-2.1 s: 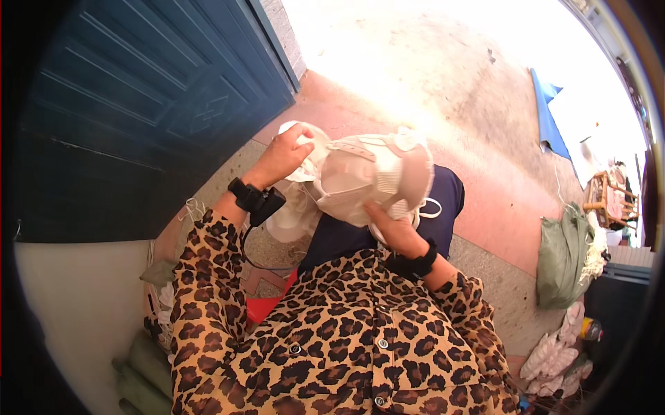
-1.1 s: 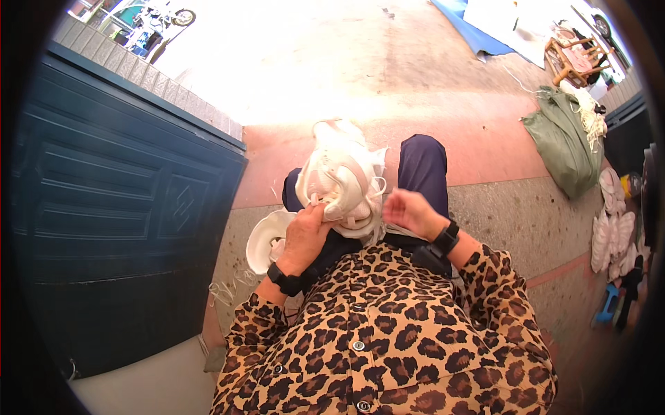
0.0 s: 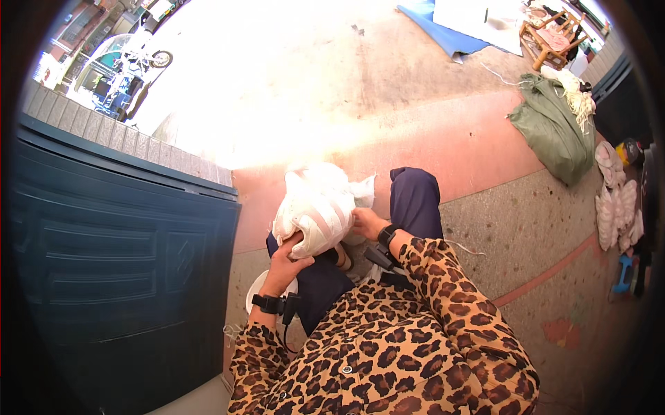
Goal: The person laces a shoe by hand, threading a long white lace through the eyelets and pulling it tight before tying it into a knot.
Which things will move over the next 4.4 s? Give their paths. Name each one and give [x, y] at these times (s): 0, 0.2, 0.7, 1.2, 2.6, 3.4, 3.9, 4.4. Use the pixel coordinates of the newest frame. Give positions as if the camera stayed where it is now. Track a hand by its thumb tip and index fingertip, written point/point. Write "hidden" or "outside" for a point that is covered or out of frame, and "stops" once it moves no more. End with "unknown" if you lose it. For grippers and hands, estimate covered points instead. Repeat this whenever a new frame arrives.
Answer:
stack of white and pink shoe uppers: [316, 210] [314, 205] [263, 215] [240, 215] [332, 213] [334, 224] [326, 218] [328, 220]
white and pink shoe upper: [259, 293] [259, 293] [259, 293] [259, 293] [259, 293] [259, 293] [256, 272] [268, 316]
left hand: [312, 262]/[304, 234] [300, 254]/[294, 226] [255, 273]/[244, 247] [249, 256]/[229, 236] [361, 269]/[352, 252] [323, 278]/[305, 268] [249, 292]/[253, 289] [263, 339]/[266, 333]
right hand: [349, 211]/[345, 211] [353, 205]/[353, 207] [311, 188]/[304, 181] [265, 179]/[260, 175] [357, 225]/[360, 209] [361, 240]/[357, 226] [340, 259]/[327, 247] [341, 260]/[329, 247]

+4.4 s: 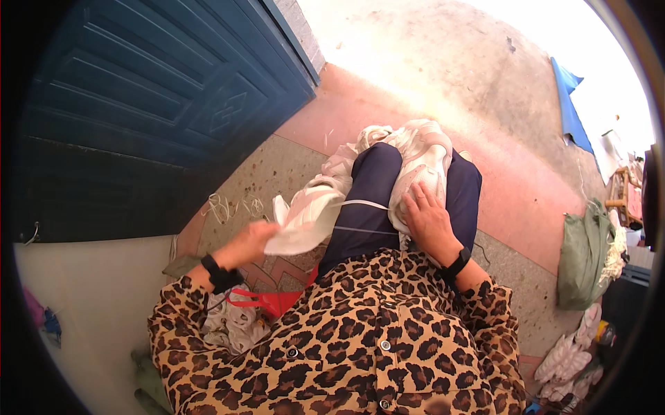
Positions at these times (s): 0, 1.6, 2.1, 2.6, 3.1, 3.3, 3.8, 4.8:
white and pink shoe upper: [304, 220] [350, 183] stops
long white shoelace: hidden [433, 249] [443, 239] [445, 221] [421, 175] [430, 171] [426, 172] [425, 168]
left hand: [271, 238]/[279, 234] [428, 252]/[427, 247] [432, 244]/[427, 247] [416, 225]/[408, 233] [404, 164]/[403, 163] [420, 172]/[417, 166] stops
right hand: [408, 213]/[407, 195] [450, 251]/[448, 244] [455, 242]/[455, 243] [477, 225]/[475, 214] [439, 188]/[436, 191] [441, 173]/[436, 170] [436, 174]/[435, 175] [434, 172]/[431, 171]

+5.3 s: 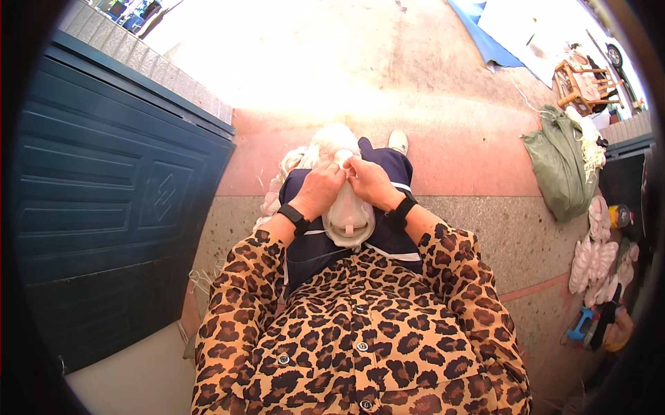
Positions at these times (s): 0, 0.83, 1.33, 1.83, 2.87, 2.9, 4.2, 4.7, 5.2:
long white shoelace: [345, 169] [330, 184] [355, 180] [358, 175] [357, 177] [357, 177] [336, 172] [340, 170] [338, 184]
left hand: [340, 180]/[338, 174] [95, 239]/[96, 244] [321, 186]/[323, 185] [354, 177]/[357, 180] [354, 188]/[348, 189] [355, 188]/[349, 190] [327, 181]/[325, 183] [334, 178]/[331, 177] [329, 191]/[330, 185]
right hand: [350, 175]/[348, 166] [600, 201]/[600, 191] [424, 179]/[425, 181] [371, 179]/[370, 179] [366, 188]/[363, 189] [366, 188]/[363, 188] [341, 172]/[348, 170] [343, 165]/[348, 168] [340, 187]/[347, 191]

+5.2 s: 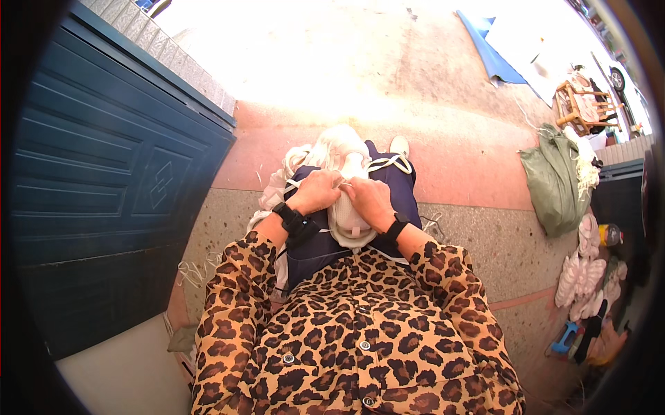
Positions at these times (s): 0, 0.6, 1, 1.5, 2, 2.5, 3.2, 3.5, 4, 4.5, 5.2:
long white shoelace: [344, 184] [343, 182] [376, 190] [356, 182] [361, 168] [497, 166] [476, 127] [471, 124] [477, 147] [425, 163] [354, 184]
left hand: [335, 189]/[335, 184] [341, 188]/[339, 185] [378, 208]/[377, 206] [356, 188]/[355, 188] [341, 173]/[338, 169] [349, 161]/[350, 151] [369, 165]/[377, 160] [370, 175]/[380, 164] [359, 155]/[365, 143] [300, 112]/[300, 130] [286, 180]/[284, 185]
right hand: [346, 187]/[352, 191] [348, 190]/[352, 189] [384, 181]/[380, 191] [363, 182]/[350, 178] [370, 159]/[358, 161] unknown

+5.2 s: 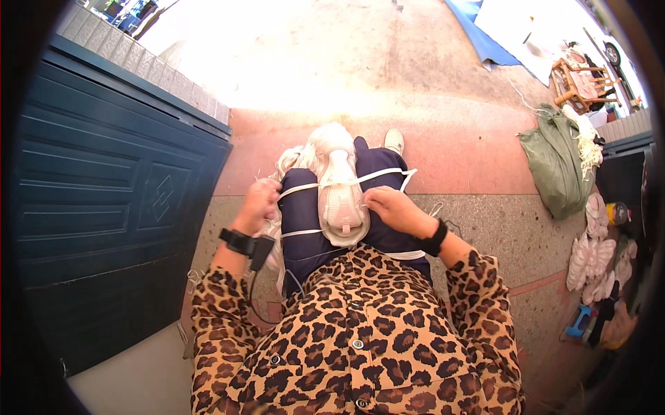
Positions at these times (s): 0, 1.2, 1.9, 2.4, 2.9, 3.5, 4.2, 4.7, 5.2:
long white shoelace: [343, 183] [338, 181] [336, 181] [341, 179] [342, 180] [343, 180] [354, 181] [352, 166] hidden
left hand: [276, 184]/[275, 189] [312, 184]/[314, 184] [318, 185]/[313, 184] [293, 185]/[296, 191] [319, 187]/[318, 188] [332, 191]/[324, 191] [348, 181]/[343, 177] [352, 151]/[345, 140] [349, 163]/[344, 148]
right hand: [370, 201]/[369, 202] [354, 174]/[346, 164] [356, 175]/[353, 168] [365, 185]/[362, 185] [368, 188]/[368, 187] [364, 191]/[366, 188] [362, 192]/[363, 188] [357, 190]/[358, 189] unknown

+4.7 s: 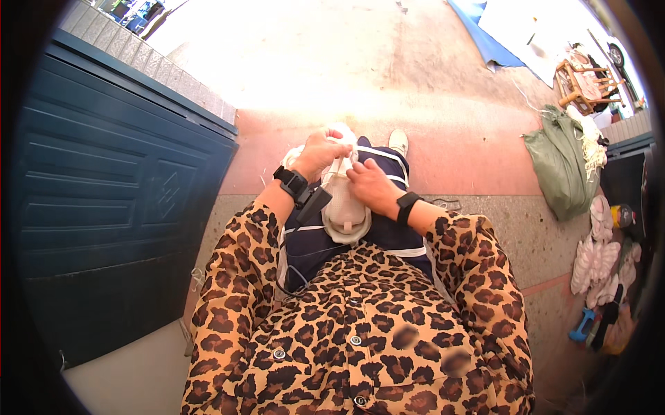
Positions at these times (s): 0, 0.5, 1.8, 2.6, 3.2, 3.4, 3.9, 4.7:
long white shoelace: [351, 164] hidden [343, 178] [377, 166] [357, 177] [351, 180] [344, 184] [340, 183]
left hand: [351, 149]/[344, 139] [349, 161]/[343, 147] [321, 163]/[322, 155] [317, 165]/[319, 158] [337, 157]/[341, 163] [175, 131]/[177, 145] [287, 176]/[292, 176] [318, 189]/[316, 190]

